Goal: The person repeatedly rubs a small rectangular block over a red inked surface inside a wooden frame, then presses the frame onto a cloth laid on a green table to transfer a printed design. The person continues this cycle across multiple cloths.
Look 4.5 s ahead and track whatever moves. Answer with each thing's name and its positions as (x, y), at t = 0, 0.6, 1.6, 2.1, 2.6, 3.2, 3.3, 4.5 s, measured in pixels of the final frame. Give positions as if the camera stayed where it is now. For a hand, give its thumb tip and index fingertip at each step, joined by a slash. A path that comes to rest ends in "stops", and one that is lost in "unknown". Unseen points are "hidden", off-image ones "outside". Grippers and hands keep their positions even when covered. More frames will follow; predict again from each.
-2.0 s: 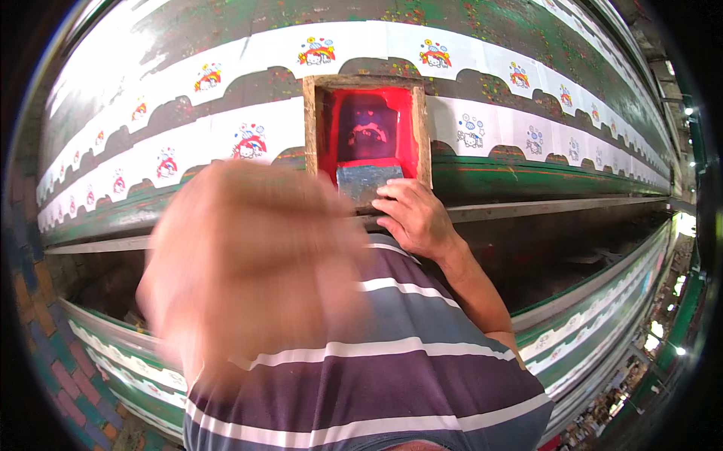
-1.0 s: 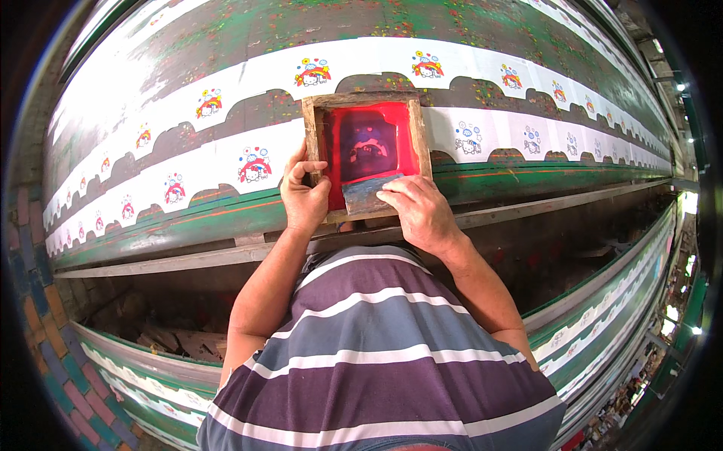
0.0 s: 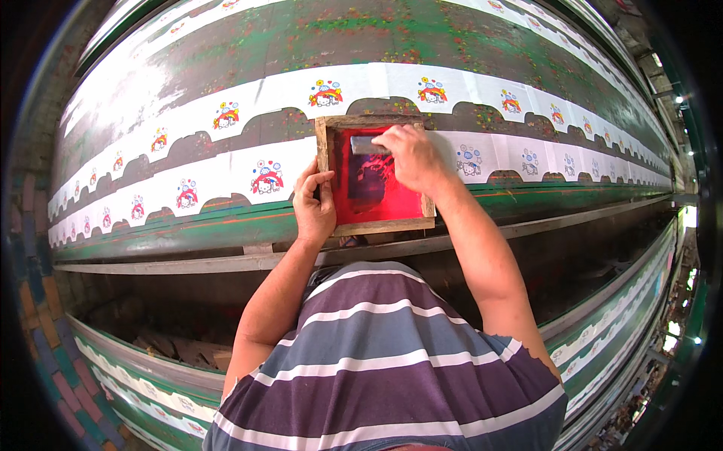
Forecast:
wooden screen-printing frame with red ink: (374, 174) (376, 170) (459, 167) stops
small gray rectangular squeegee block: (373, 144) (375, 218) (473, 210) (475, 209) (480, 210) (479, 211) (479, 210) (474, 167)
left hand: (326, 181)/(331, 175) (332, 183)/(333, 170) (415, 184)/(422, 173) (412, 185)/(418, 175) (419, 187)/(424, 177) (423, 191)/(430, 184) stops
right hand: (397, 150)/(378, 140) (386, 229)/(376, 216) (497, 219)/(502, 202) (502, 224)/(506, 207) (508, 220)/(510, 207) (491, 224)/(485, 213) (491, 223)/(485, 212) (487, 176)/(475, 166)

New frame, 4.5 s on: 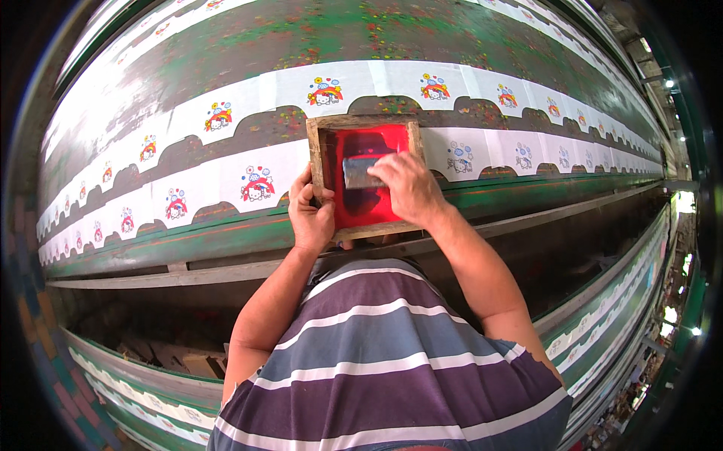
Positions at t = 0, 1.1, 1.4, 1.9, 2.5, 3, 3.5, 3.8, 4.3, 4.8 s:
wooden screen-printing frame with red ink: (367, 175) (443, 166) (451, 166) (455, 166) (447, 165) (439, 163) (446, 165) (450, 165) (452, 168) (459, 166)
small gray rectangular squeegee block: (368, 171) (454, 208) (461, 206) (463, 205) (462, 204) (452, 202) (449, 162) (447, 134) (457, 202) (456, 207)
left hand: (327, 202)/(329, 197) (397, 186)/(403, 182) (407, 183)/(412, 181) (410, 183)/(415, 179) (408, 183)/(412, 178) (401, 182)/(404, 179) (403, 175)/(407, 171) (410, 175)/(414, 175) (412, 179)/(414, 170) (413, 185)/(420, 173)
right hand: (390, 180)/(374, 170) (484, 215)/(489, 199) (494, 216)/(497, 200) (498, 215)/(500, 200) (485, 221)/(488, 208) (469, 214)/(465, 205) (472, 162)/(462, 159) (474, 139)/(459, 130) (473, 207)/(464, 198) (496, 208)/(500, 194)

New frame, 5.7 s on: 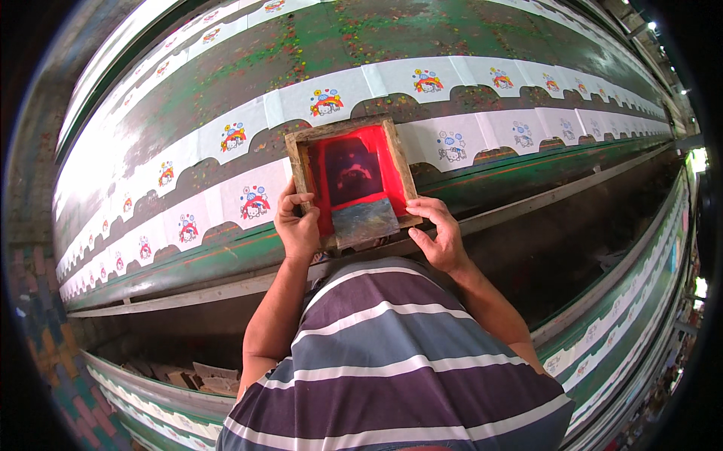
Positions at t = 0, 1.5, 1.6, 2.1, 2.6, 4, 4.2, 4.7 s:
wooden screen-printing frame with red ink: (351, 180) (358, 181) (356, 181) (357, 183) (383, 172) (443, 159) (446, 159) (451, 156)
small gray rectangular squeegee block: (365, 222) (349, 156) (352, 172) (364, 226) (400, 216) (465, 192) (465, 182) (447, 120)
left hand: (312, 209)/(310, 198) (313, 200)/(316, 199) (314, 201)/(318, 200) (319, 206)/(319, 200) (342, 205)/(347, 192) (404, 183)/(407, 171) (406, 176)/(409, 164) (414, 177)/(420, 169)
right hand: (410, 231)/(410, 210) (374, 157)/(353, 152) (377, 175)/(356, 168) (378, 241)/(365, 226) (443, 213)/(443, 197) (476, 205)/(466, 191) (484, 183)/(471, 174) (470, 123)/(455, 113)

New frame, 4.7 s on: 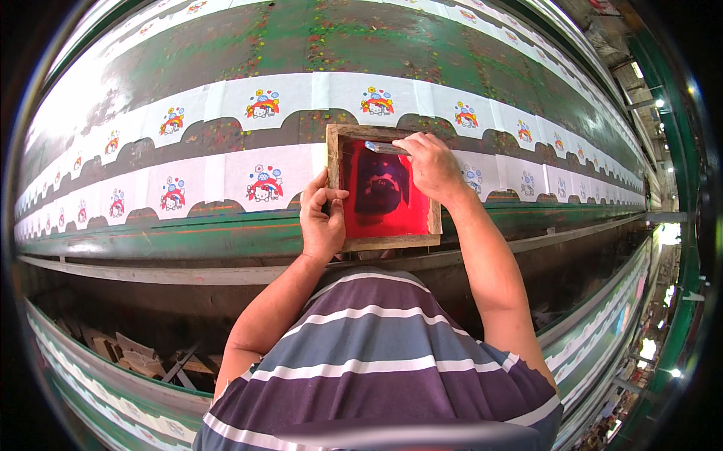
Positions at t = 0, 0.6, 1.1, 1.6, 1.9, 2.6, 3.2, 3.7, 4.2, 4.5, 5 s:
wooden screen-printing frame with red ink: (382, 187) (383, 188) (381, 188) (376, 188) (388, 186) (464, 187) (464, 188) (452, 187) (458, 188) stops
small gray rectangular squeegee block: (386, 148) (384, 182) (384, 172) (385, 233) (400, 231) (475, 225) (476, 225) (475, 224) (471, 161) (472, 181) (475, 226)
left hand: (336, 201)/(344, 195) (337, 202)/(345, 197) (334, 201)/(341, 196) (329, 206)/(335, 197) (333, 207)/(342, 197) (415, 202)/(423, 194) (412, 203)/(419, 193) (415, 202)/(422, 197) (420, 205)/(429, 199) stops
right hand: (413, 156)/(398, 142) (403, 193)/(395, 177) (407, 183)/(389, 170) (391, 251)/(382, 235) (431, 240)/(438, 223) (498, 239)/(502, 224) (500, 240)/(506, 227) (477, 235)/(474, 223) (486, 167)/(475, 158) (483, 190)/(473, 179) (476, 243)/(473, 228)

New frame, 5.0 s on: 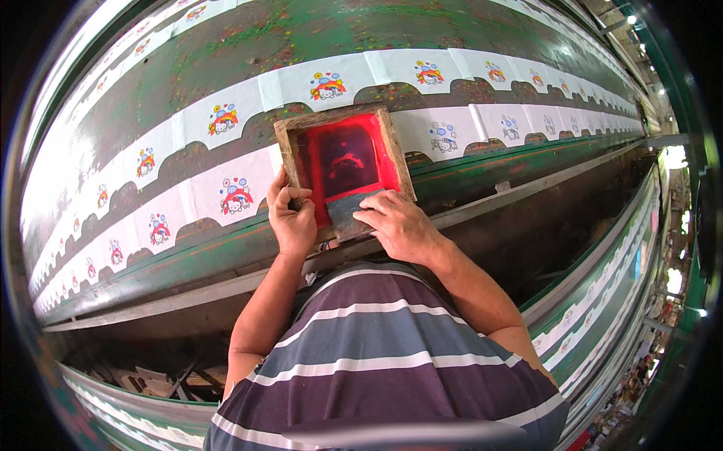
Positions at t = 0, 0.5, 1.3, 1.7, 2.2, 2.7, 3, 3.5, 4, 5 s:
wooden screen-printing frame with red ink: (345, 169) (394, 153) (437, 146) (426, 150) (433, 147) (436, 149) (435, 148) (441, 149) (493, 135) (503, 137)
small gray rectangular squeegee block: (357, 214) (414, 196) (457, 183) (456, 184) (448, 149) (441, 131) (453, 172) (464, 183) (509, 169) (519, 168)
left hand: (305, 201)/(308, 195) (348, 182)/(354, 176) (389, 171)/(393, 167) (390, 174)/(395, 169) (398, 174)/(403, 168) (401, 175)/(408, 170) (403, 173)/(408, 165) (397, 173)/(403, 161) (457, 155)/(465, 147) (461, 154)/(464, 147)
right hand: (371, 232)/(360, 216) (447, 198)/(449, 180) (488, 195)/(489, 178) (465, 206)/(463, 189) (465, 147)/(453, 142) (461, 137)/(444, 129) (466, 179)/(452, 169) (482, 187)/(484, 171) (527, 176)/(528, 163) (540, 181)/(540, 167)

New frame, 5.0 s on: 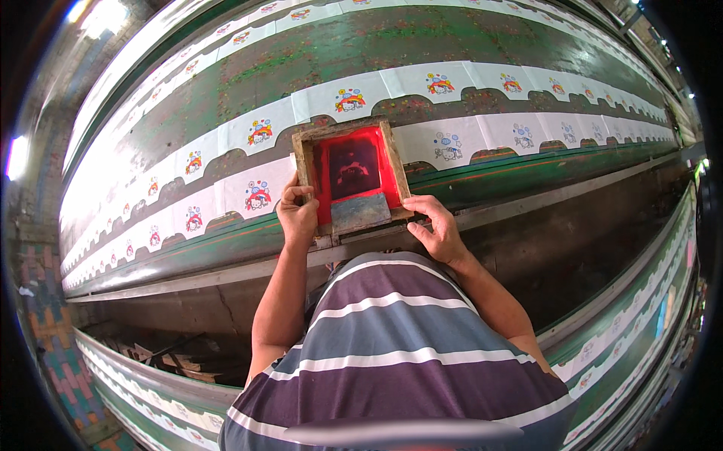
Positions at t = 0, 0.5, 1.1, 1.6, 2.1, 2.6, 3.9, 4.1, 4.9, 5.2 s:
wooden screen-printing frame with red ink: (351, 175) (351, 171) (359, 172) (360, 175) (358, 177) (352, 175) (443, 153) stops
small gray rectangular squeegee block: (360, 213) (358, 208) (361, 201) (353, 139) (359, 200) (360, 211) (460, 187) (460, 187) (457, 176) (441, 126)
left hand: (312, 200)/(312, 192) (314, 197)/(314, 190) (323, 191)/(324, 184) (320, 187)/(323, 183) (320, 191)/(321, 181) (319, 199)/(321, 183) (398, 178)/(398, 167) (396, 179)/(397, 169) (406, 181)/(410, 174) (411, 182)/(416, 175)
right hand: (408, 227)/(407, 208) (381, 229)/(377, 210) (380, 198)/(367, 195) (375, 138)/(358, 134) (374, 203)/(361, 196) (382, 218)/(382, 198) (496, 200)/(495, 183) (498, 196)/(497, 181) (473, 173)/(462, 169) (461, 127)/(446, 123)

